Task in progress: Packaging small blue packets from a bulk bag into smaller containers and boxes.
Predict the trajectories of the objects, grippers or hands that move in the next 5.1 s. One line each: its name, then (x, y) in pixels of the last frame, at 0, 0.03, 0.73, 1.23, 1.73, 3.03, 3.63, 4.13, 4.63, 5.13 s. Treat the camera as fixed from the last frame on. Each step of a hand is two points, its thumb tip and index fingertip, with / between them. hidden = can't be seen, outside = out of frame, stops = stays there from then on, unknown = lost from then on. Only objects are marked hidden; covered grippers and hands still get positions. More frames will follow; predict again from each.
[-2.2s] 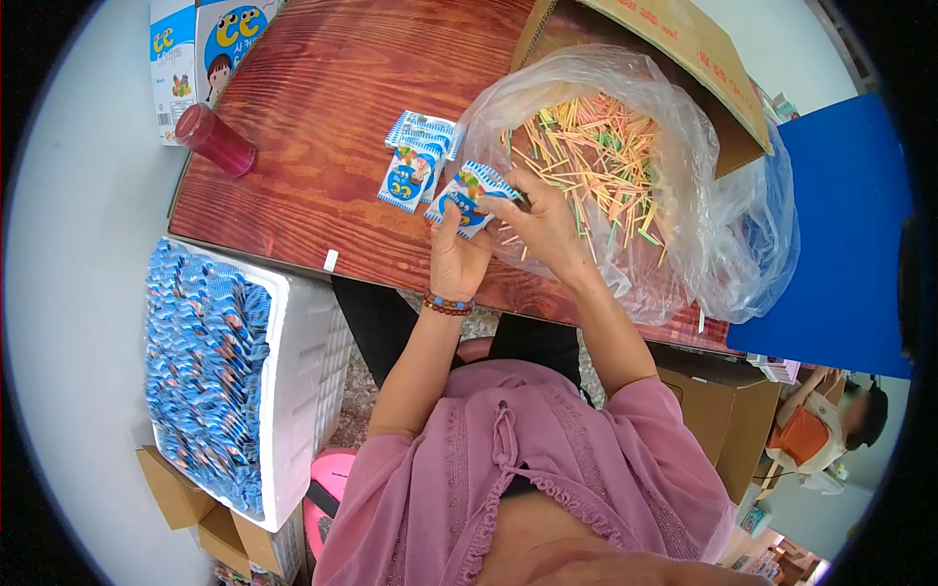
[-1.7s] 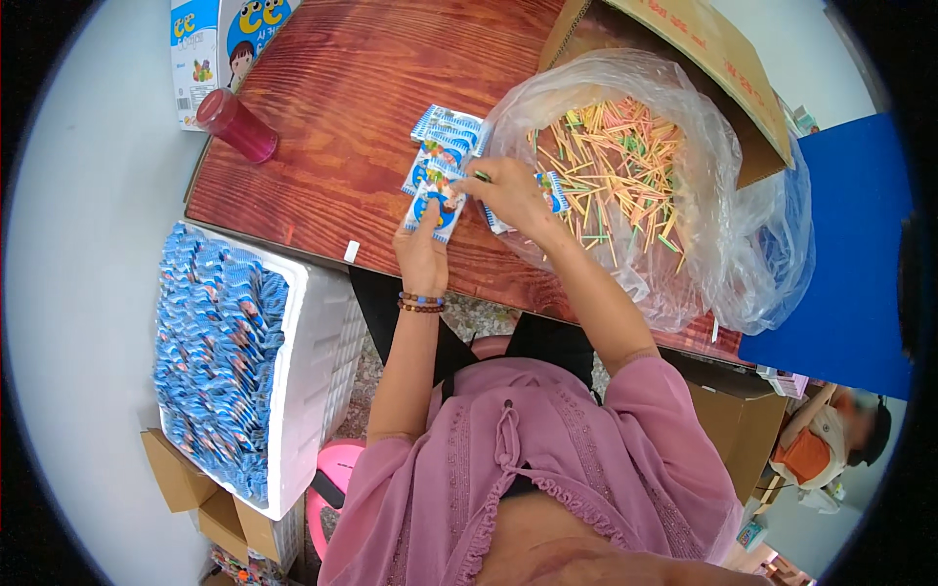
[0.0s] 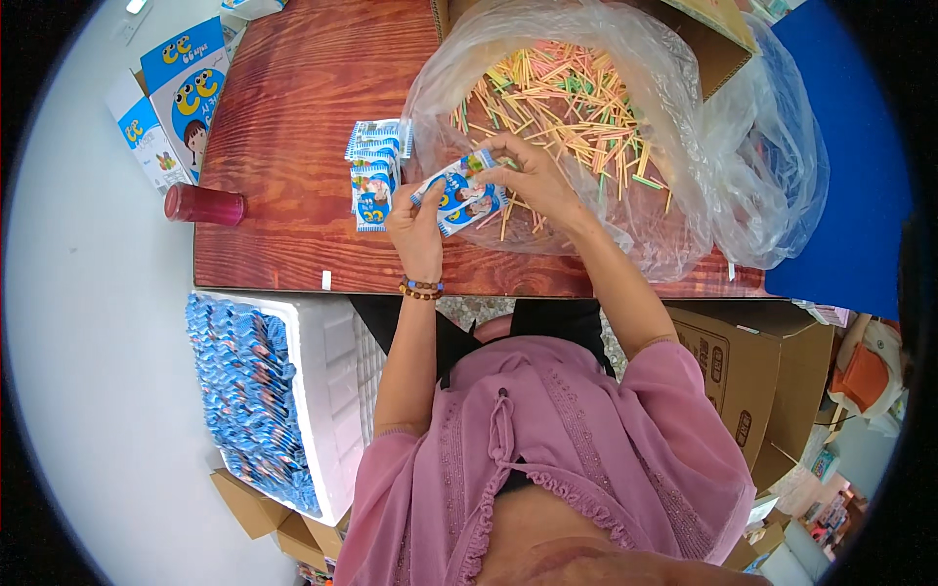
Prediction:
small blue candy packet: (454, 180) (455, 182) (465, 212) (475, 213) (464, 211) (462, 217) (465, 220) (464, 221) (490, 194) (480, 193)
bunch of yellow candy sticks: hidden hidden hidden hidden hidden (575, 137) (594, 111) (590, 128) (592, 132) (549, 150)
left hand: (440, 186)/(433, 184) (442, 188)/(435, 186) (429, 202)/(440, 197) (440, 205)/(455, 200) (428, 217)/(444, 214) (431, 219)/(446, 216) (435, 219)/(449, 215) (436, 218)/(451, 216) (452, 197)/(468, 195) (450, 193)/(468, 183)
right hand: (486, 170)/(482, 169) (486, 174)/(483, 176) (494, 193)/(490, 191) (498, 245)/(506, 240) (610, 152)/(605, 141) (575, 141)/(583, 129) (584, 121)/(579, 111) (578, 136)/(577, 126) (595, 124)/(576, 114) (566, 139)/(545, 130)

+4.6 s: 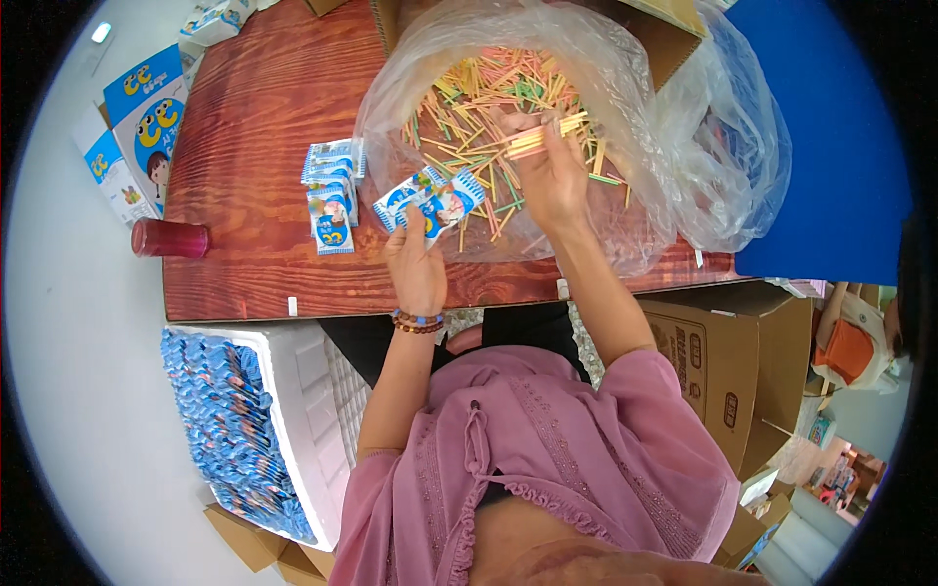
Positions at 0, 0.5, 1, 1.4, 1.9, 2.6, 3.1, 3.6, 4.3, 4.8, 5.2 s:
small blue candy packet: (446, 207) (435, 206) (433, 210) (415, 210) (387, 206) (346, 241) (329, 226) stops
small blue candy packet: hidden hidden hidden hidden (438, 212) (438, 212) (438, 212) (438, 212) (415, 200) (417, 210) (435, 219)
bunch of yellow candy sticks: (544, 135) (500, 157) (478, 168) hidden hidden hidden hidden hidden hidden hidden hidden
left hand: (408, 212)/(425, 209) (407, 208)/(423, 196) (403, 209)/(420, 195) (389, 213)/(406, 194) (363, 217)/(383, 186) (356, 245)/(350, 229) (354, 249)/(325, 238) (400, 224)/(373, 214) (393, 210)/(393, 201) (385, 218)/(398, 211) (405, 215)/(417, 210)
right hand: (546, 126)/(527, 118) (516, 144)/(494, 138) (469, 172)/(451, 158) (438, 186)/(409, 163) (446, 163)/(412, 140) (371, 226)/(372, 230) (361, 196)/(375, 187) (443, 193)/(452, 178) (435, 189)/(433, 189) (459, 204)/(451, 196) (455, 238)/(448, 229)

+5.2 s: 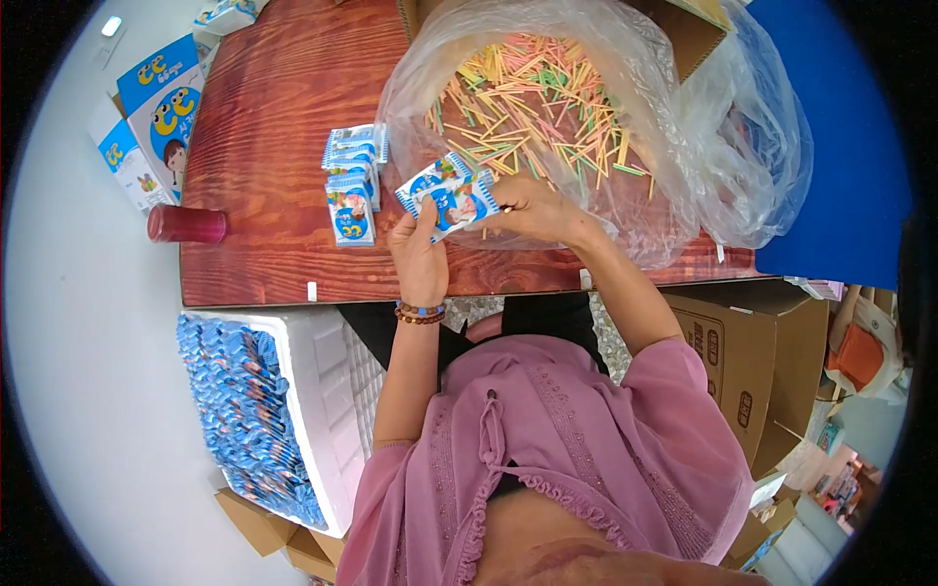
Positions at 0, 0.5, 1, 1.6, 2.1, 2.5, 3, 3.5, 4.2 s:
bunch of pink and yellow candy sticks: hidden hidden hidden hidden (556, 100) (552, 116) (535, 128) (494, 156) (492, 167)
right hand: (477, 226)/(470, 217) (572, 97)/(569, 85) (582, 51)/(575, 33) (577, 55)/(568, 35) (544, 102)/(539, 101) (539, 120)/(533, 115) (535, 115)/(525, 103) (502, 144)/(494, 132) (499, 156)/(494, 146)

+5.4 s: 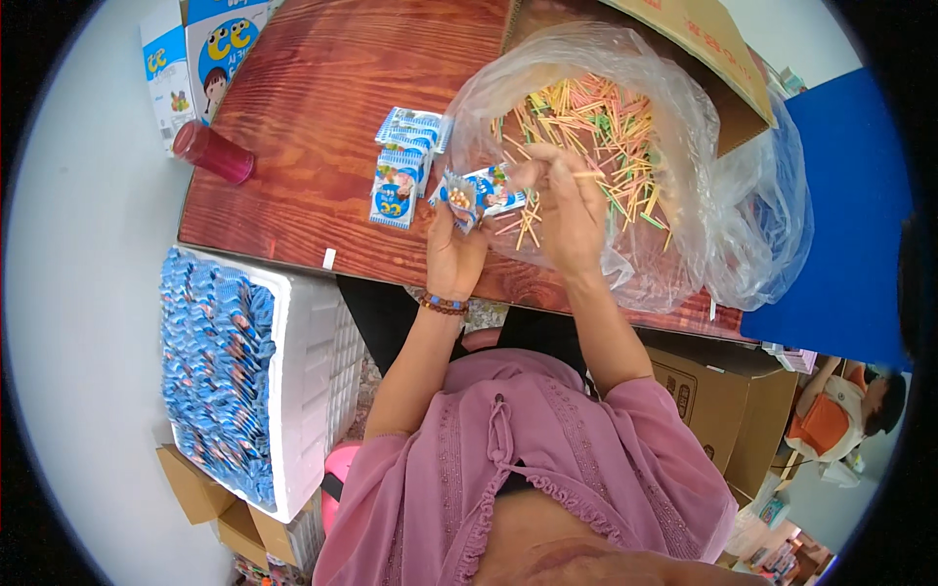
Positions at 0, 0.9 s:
small blue candy packet: (462, 201) (393, 209)
left hand: (442, 208)/(461, 188) (386, 223)/(369, 211)
right hand: (554, 164)/(521, 149) (408, 191)/(411, 197)

